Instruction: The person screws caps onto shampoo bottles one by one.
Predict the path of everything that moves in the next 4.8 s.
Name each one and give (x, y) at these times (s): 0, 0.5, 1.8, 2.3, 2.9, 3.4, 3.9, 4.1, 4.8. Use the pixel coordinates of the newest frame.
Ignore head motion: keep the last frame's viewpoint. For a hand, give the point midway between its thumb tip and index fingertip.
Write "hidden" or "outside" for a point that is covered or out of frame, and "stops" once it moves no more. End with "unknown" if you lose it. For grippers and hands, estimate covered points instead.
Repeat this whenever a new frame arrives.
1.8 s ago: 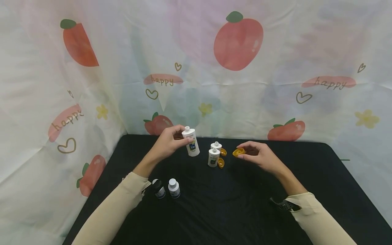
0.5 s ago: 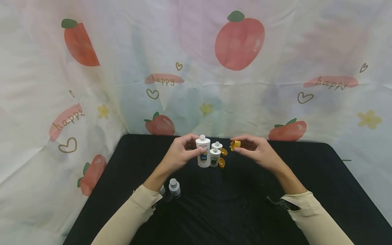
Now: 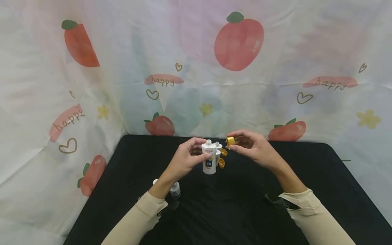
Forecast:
gold bottle cap: (230, 142) (222, 143) (216, 147) (212, 146) stops
left hand: (216, 149) (222, 155) (222, 155) (219, 154) stops
right hand: (237, 143) (229, 145) (223, 148) stops

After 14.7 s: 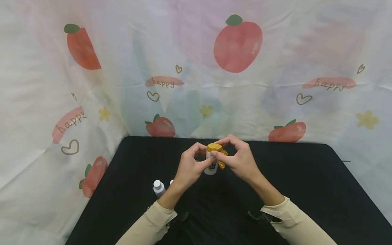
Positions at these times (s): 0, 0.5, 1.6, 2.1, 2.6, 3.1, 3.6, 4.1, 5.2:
white shampoo bottle: (211, 163) (211, 162) (202, 170) (198, 173) (195, 178) (193, 182) (192, 186) (192, 188) (192, 190)
gold bottle cap: (214, 148) (213, 148) (203, 156) (198, 161) (195, 166) (193, 172) (192, 175) (191, 177) (191, 180)
left hand: (220, 154) (219, 154) (210, 162) (205, 167) (202, 172) (200, 176) (198, 180) (198, 182) (198, 184)
right hand: (221, 149) (221, 150) (212, 158) (207, 161) (203, 168) (201, 172) (200, 175) (199, 177) (199, 180)

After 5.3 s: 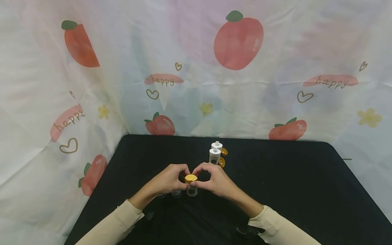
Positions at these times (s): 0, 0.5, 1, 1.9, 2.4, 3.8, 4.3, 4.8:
left hand: (197, 183) (200, 184) (205, 170) (212, 155) (214, 150) (221, 152) stops
right hand: (199, 179) (200, 180) (211, 175) (230, 165) (232, 163) stops

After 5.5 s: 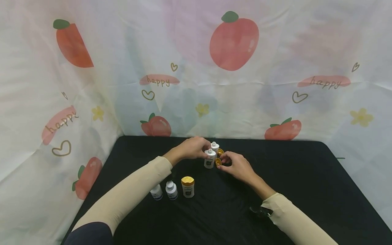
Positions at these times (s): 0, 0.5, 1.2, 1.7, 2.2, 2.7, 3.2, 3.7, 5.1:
white shampoo bottle: (209, 159) (208, 158) (205, 151) (203, 148) (200, 144) (198, 142) (197, 143) (199, 147) (207, 158)
gold bottle cap: (219, 163) (218, 162) (219, 163) (219, 163) (217, 156) (219, 149) (220, 144) (221, 138) (210, 142)
left hand: (217, 156) (215, 155) (212, 148) (209, 143) (206, 138) (203, 135) (205, 136) (207, 139) (216, 149)
right hand: (226, 162) (225, 161) (224, 164) (225, 163) (223, 157) (226, 150) (224, 145) (226, 139) (217, 143)

